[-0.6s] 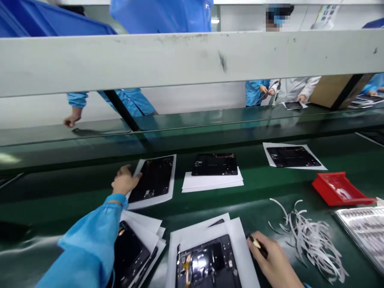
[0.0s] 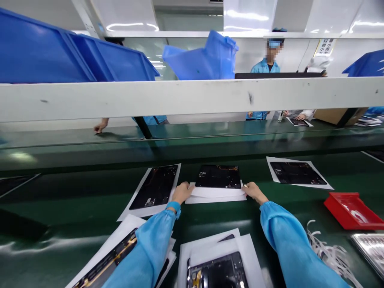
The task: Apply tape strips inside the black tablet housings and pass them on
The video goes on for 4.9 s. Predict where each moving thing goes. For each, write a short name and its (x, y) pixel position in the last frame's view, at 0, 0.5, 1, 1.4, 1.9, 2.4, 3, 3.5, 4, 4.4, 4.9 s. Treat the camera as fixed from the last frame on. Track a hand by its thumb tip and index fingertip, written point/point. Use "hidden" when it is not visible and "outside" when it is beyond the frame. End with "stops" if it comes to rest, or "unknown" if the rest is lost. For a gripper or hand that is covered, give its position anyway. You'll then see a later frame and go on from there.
black tablet housing on white foam sheet: (217, 177) (215, 174) (218, 179) (207, 215) outside outside stops
black tweezers with yellowish tape wrap: (245, 186) (240, 181) (250, 185) (249, 204) (245, 245) outside outside outside outside outside outside
left hand: (194, 187)/(191, 186) (194, 179)/(194, 180) (196, 177)/(195, 178) (187, 257)/(177, 237) unknown
right hand: (241, 185)/(243, 188) (235, 179)/(238, 179) (242, 184)/(243, 187) (245, 200)/(258, 213) (239, 270)/(248, 262) (276, 276)/outside outside (254, 286)/outside (248, 286)/outside outside outside

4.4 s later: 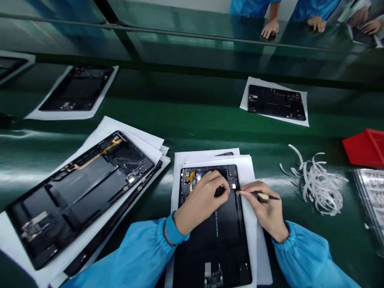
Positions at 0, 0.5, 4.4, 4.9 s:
black tweezers with yellowish tape wrap: (261, 196) (266, 198) (251, 215) (372, 213)
thin tape strip: hidden hidden (234, 237) (219, 250)
right hand: (243, 192)/(245, 196) (247, 193)/(251, 197) (262, 216)/(249, 212) (353, 205)/(362, 190)

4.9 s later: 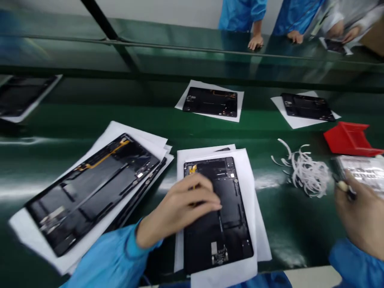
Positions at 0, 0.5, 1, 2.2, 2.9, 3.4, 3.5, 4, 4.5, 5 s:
black tweezers with yellowish tape wrap: (344, 187) (242, 223) (242, 221) (231, 189) (221, 181) (221, 182) (220, 182) (220, 182) (220, 182) (223, 179)
thin tape strip: (220, 222) (219, 204) (219, 206) (219, 211) (217, 204) (218, 203) (218, 203) (218, 203) (218, 203) hidden
left hand: (217, 209)/(219, 211) (219, 183)/(217, 183) (219, 182)/(216, 183) (230, 286)/(225, 242) (227, 273)/(227, 245) (228, 272)/(227, 248) (228, 272)/(226, 247) (229, 274)/(227, 242) (229, 274)/(226, 243) (229, 265)/(217, 220)
right hand: (329, 183)/(335, 170) (243, 215)/(228, 207) (242, 216)/(227, 206) (216, 195)/(219, 198) (216, 181)/(215, 185) (220, 181)/(214, 184) (220, 182)/(214, 184) (221, 182)/(215, 184) (220, 182)/(215, 184) (223, 177)/(217, 173)

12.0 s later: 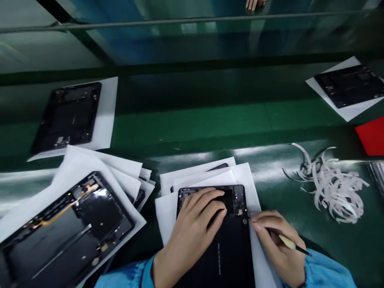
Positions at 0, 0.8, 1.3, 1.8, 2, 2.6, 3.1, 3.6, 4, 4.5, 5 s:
black tweezers with yellowish tape wrap: (284, 240) (285, 233) (282, 234) (282, 236) (277, 236) (293, 233) (218, 213) outside outside (248, 249) outside
thin tape strip: (219, 259) (219, 259) (219, 259) (219, 259) (219, 259) (219, 259) (219, 259) outside outside outside hidden
left hand: (219, 210)/(224, 210) (231, 216)/(232, 218) (229, 215)/(231, 218) (229, 213)/(231, 218) (229, 213)/(232, 218) (230, 214)/(233, 215) (194, 259)/(201, 248) outside outside unknown
right hand: (255, 225)/(253, 227) (258, 221)/(258, 226) (255, 222)/(255, 226) (253, 223)/(252, 229) (252, 223)/(249, 230) (265, 220)/(264, 224) (219, 216)/(216, 213) outside outside (256, 249)/(237, 248) (382, 223)/(381, 201)

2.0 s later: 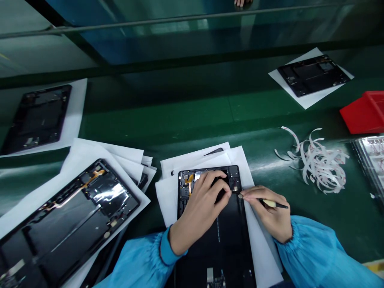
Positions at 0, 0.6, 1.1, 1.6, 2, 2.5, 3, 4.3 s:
black tweezers with yellowish tape wrap: (268, 202) (282, 199) (216, 191) outside outside (243, 216) (365, 189) (228, 194)
thin tape strip: (218, 230) (218, 230) (218, 230) (214, 260) (225, 252) (228, 264) hidden (221, 221)
left hand: (226, 191)/(229, 195) (227, 191)/(230, 191) (196, 225)/(202, 218) outside/(229, 278) (228, 277)/(238, 265) unknown
right hand: (247, 195)/(243, 200) (258, 191)/(257, 195) (217, 194)/(214, 190) outside outside/(222, 269) (250, 216)/(234, 215) (358, 184)/(357, 165) (218, 196)/(217, 197)

